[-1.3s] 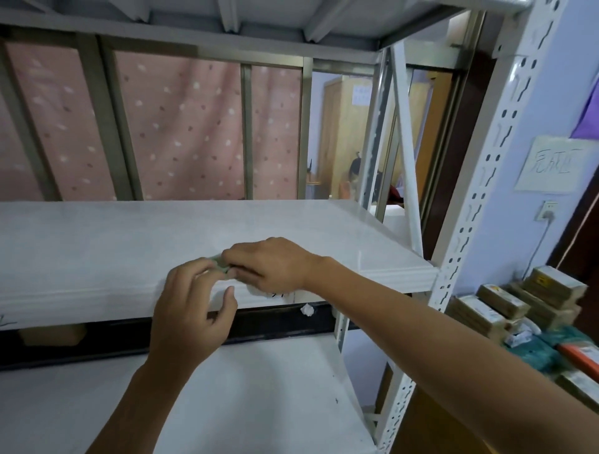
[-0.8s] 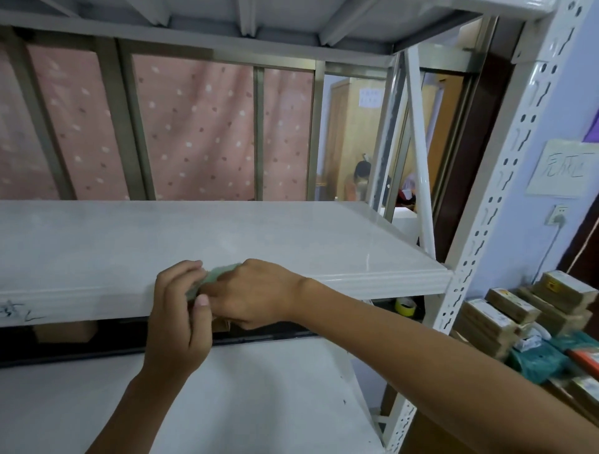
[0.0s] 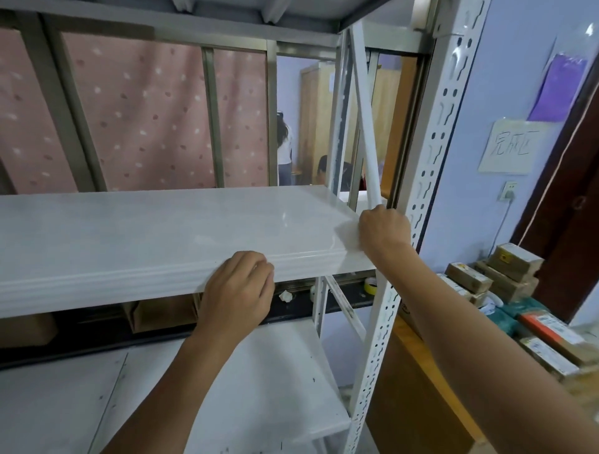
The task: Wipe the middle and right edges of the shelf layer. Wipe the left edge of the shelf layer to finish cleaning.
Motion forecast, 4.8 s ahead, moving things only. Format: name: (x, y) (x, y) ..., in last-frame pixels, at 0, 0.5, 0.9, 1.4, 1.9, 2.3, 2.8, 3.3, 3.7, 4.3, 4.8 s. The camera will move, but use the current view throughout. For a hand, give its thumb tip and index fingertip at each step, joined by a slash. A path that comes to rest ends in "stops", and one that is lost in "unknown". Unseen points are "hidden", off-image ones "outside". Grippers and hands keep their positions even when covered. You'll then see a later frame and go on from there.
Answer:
green cleaning cloth: hidden hidden hidden (55, 240) hidden hidden hidden hidden outside outside outside
left hand: (261, 268)/(264, 271) (209, 276)/(218, 279) (116, 285)/(130, 286) outside outside outside outside outside outside outside outside
right hand: (376, 231)/(375, 224) (294, 238)/(294, 247) (209, 248)/(210, 253) (41, 277)/(35, 276) outside outside outside outside outside outside outside

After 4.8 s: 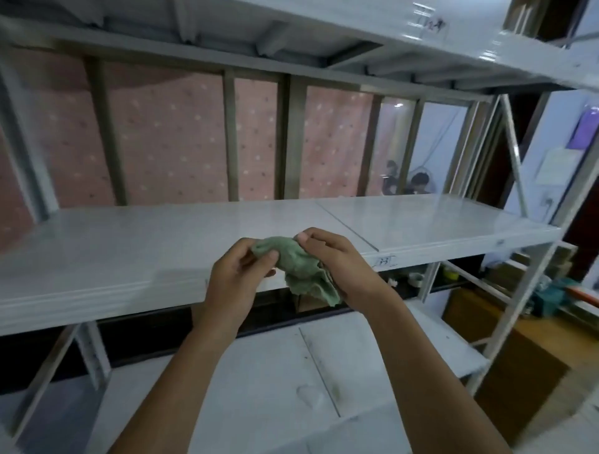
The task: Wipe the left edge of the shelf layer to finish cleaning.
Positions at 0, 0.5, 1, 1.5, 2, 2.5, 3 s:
green cleaning cloth: (298, 266) (509, 291) outside outside outside outside outside
left hand: (267, 252)/(272, 254) (496, 260)/(490, 270) outside outside outside outside outside
right hand: (296, 236)/(290, 249) (519, 276)/(512, 276) outside outside outside outside outside

